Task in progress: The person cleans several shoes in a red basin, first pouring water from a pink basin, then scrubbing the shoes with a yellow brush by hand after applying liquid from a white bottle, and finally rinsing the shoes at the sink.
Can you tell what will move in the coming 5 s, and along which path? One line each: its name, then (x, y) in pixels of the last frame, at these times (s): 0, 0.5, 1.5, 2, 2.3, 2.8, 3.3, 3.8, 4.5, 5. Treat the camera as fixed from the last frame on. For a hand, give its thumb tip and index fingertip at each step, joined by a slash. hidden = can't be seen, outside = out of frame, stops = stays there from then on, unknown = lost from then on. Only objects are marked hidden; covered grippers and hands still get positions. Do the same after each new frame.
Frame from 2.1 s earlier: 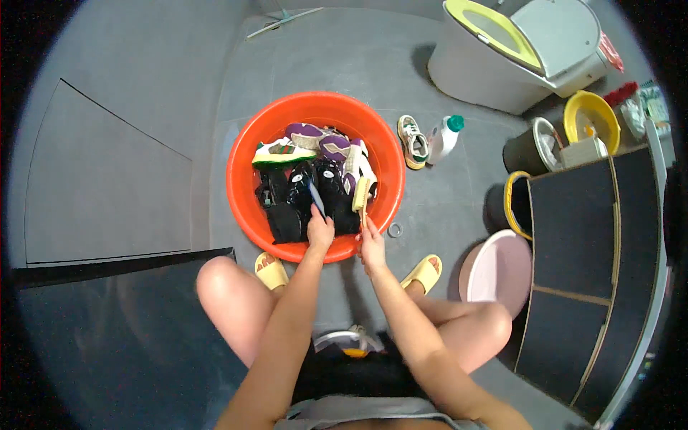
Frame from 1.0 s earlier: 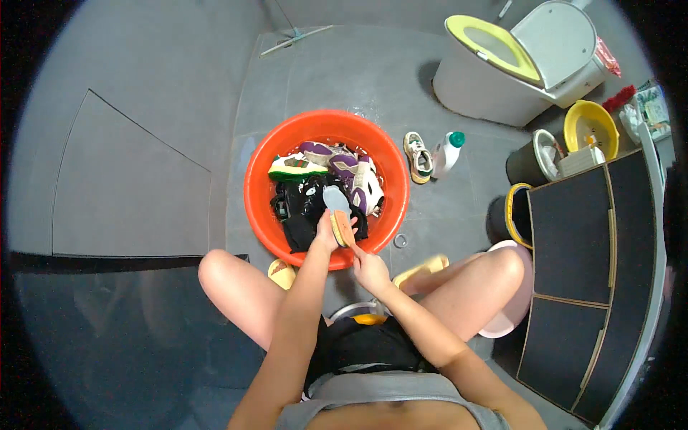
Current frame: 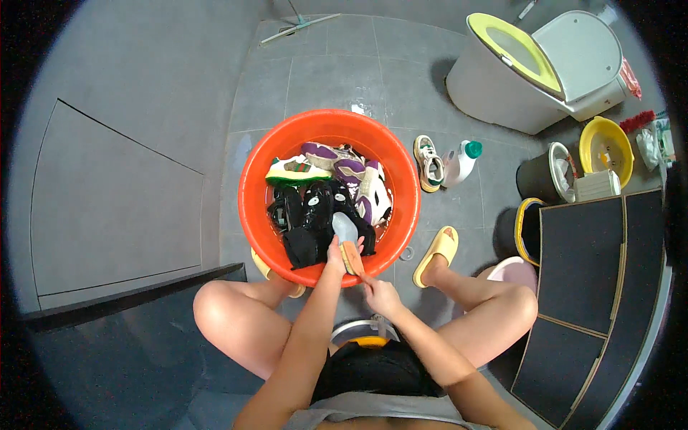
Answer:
orange scrub brush with yellow bristles: (353, 260) (356, 248) (366, 245) (363, 239) (359, 213) (361, 218) (362, 226) (361, 231) (368, 201) (414, 201)
grey and blue insole: (345, 232) (347, 222) (360, 217) (355, 217) (366, 218) (365, 214) (357, 214) (353, 214) (353, 215) (372, 212)
left hand: (336, 235)/(352, 232) (337, 223)/(353, 224) (349, 218)/(364, 219) (348, 223)/(357, 218) (353, 222)/(359, 218) (350, 224)/(361, 221) (349, 223)/(359, 222) (343, 220)/(359, 220) (351, 226)/(348, 213) (373, 208)/(371, 205)
right hand: (367, 286)/(362, 277) (367, 269)/(363, 260) (378, 271)/(374, 260) (373, 262)/(371, 255) (364, 234)/(364, 227) (368, 244)/(366, 234) (372, 251)/(369, 240) (372, 253)/(369, 245) (375, 221)/(373, 215) (409, 228)/(413, 222)

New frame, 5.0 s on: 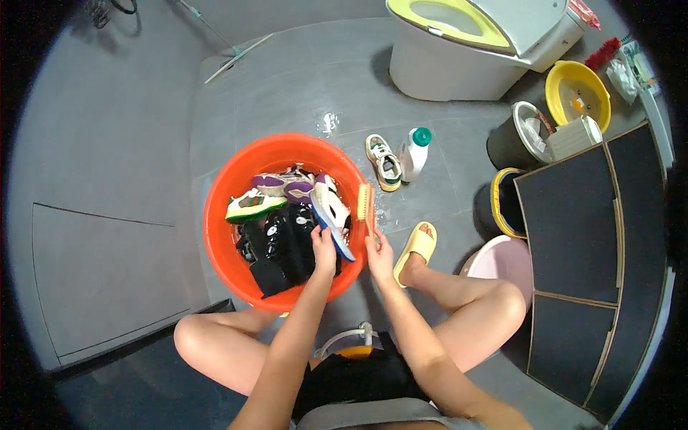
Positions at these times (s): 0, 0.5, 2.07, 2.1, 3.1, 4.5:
orange scrub brush with yellow bristles: (368, 210) (416, 202) (335, 236) (333, 237) (313, 241) (310, 232)
grey and blue insole: (332, 229) (384, 173) (384, 201) stops
white and green sneaker: (256, 205) (256, 205) (302, 233) (301, 234) (303, 235) (310, 229)
left hand: (326, 228)/(326, 224) (393, 174)/(391, 169) (309, 239)/(302, 242) (308, 236)/(302, 241) (300, 234)/(307, 232) (303, 230)/(304, 224)
right hand: (367, 239)/(372, 231) (405, 228)/(404, 226) (340, 260)/(342, 248) (339, 262)/(341, 249) (331, 267)/(323, 252) (321, 259)/(316, 242)

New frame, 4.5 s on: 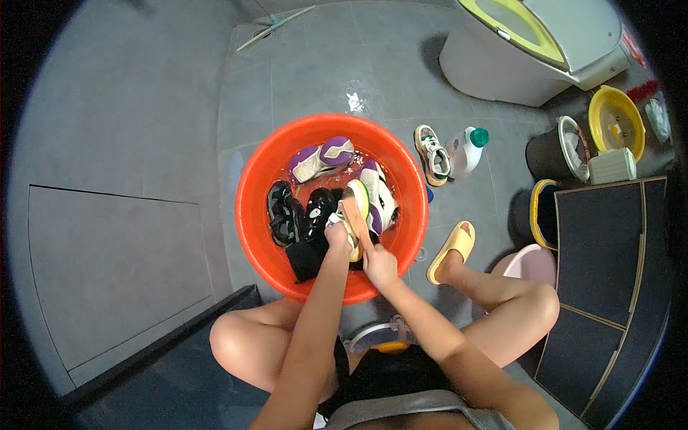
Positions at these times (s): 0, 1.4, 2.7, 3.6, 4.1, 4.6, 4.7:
orange scrub brush with yellow bristles: (357, 221) (338, 193) (345, 205) (380, 221) (372, 247) (375, 203) (372, 203)
white and green sneaker: (351, 216) (343, 222) (358, 217) (364, 222) (368, 219) (342, 228) (347, 227)
left hand: (344, 217)/(346, 211) (346, 222)/(348, 216) (345, 226)/(355, 221) (357, 226)/(361, 221) (350, 222)/(370, 215) (356, 214)/(355, 214) (349, 217)/(351, 215)
right hand: (366, 251)/(363, 233) (348, 215)/(345, 202) (357, 231)/(356, 216) (382, 244)/(383, 231) (385, 268)/(379, 253) (386, 224)/(382, 214) (383, 225)/(381, 216)

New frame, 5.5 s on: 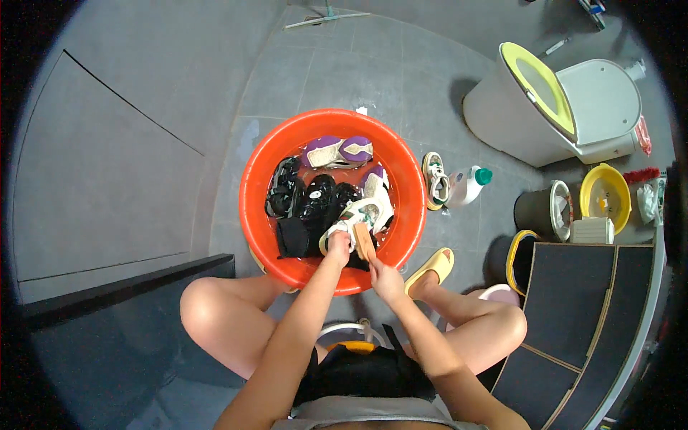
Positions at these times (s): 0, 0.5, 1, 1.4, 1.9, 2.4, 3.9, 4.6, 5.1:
orange scrub brush with yellow bristles: (364, 243) (365, 230) (381, 237) (378, 239) (366, 236) (354, 225) (364, 181) (339, 197) (339, 191)
white and green sneaker: (350, 224) (351, 219) (352, 218) (360, 222) (361, 237) (346, 261) (349, 221) stops
grey and blue insole: hidden hidden hidden hidden hidden hidden (327, 204) (337, 213) (338, 215)
left hand: (350, 232)/(353, 223) (336, 225)/(331, 225) (345, 227)/(329, 217) (350, 228)/(336, 221) (341, 241)/(337, 239) (330, 242)/(321, 235) (327, 218)/(327, 207) (335, 228)/(337, 214) (337, 229)/(340, 215)
right hand: (371, 267)/(370, 256) (369, 254)/(372, 241) (382, 258)/(384, 247) (378, 261)/(380, 251) (355, 264)/(370, 246) (337, 249)/(355, 229) (368, 199)/(366, 196) (347, 217)/(346, 213) (343, 209)/(344, 205)

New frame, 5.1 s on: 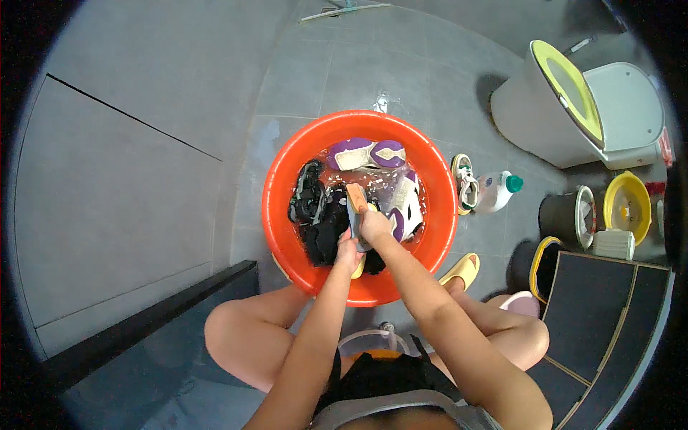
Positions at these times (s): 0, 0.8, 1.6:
orange scrub brush with yellow bristles: (358, 199) (352, 234) (363, 218)
right hand: (363, 218)/(363, 213) (364, 262)/(361, 248) (373, 239)/(371, 226)

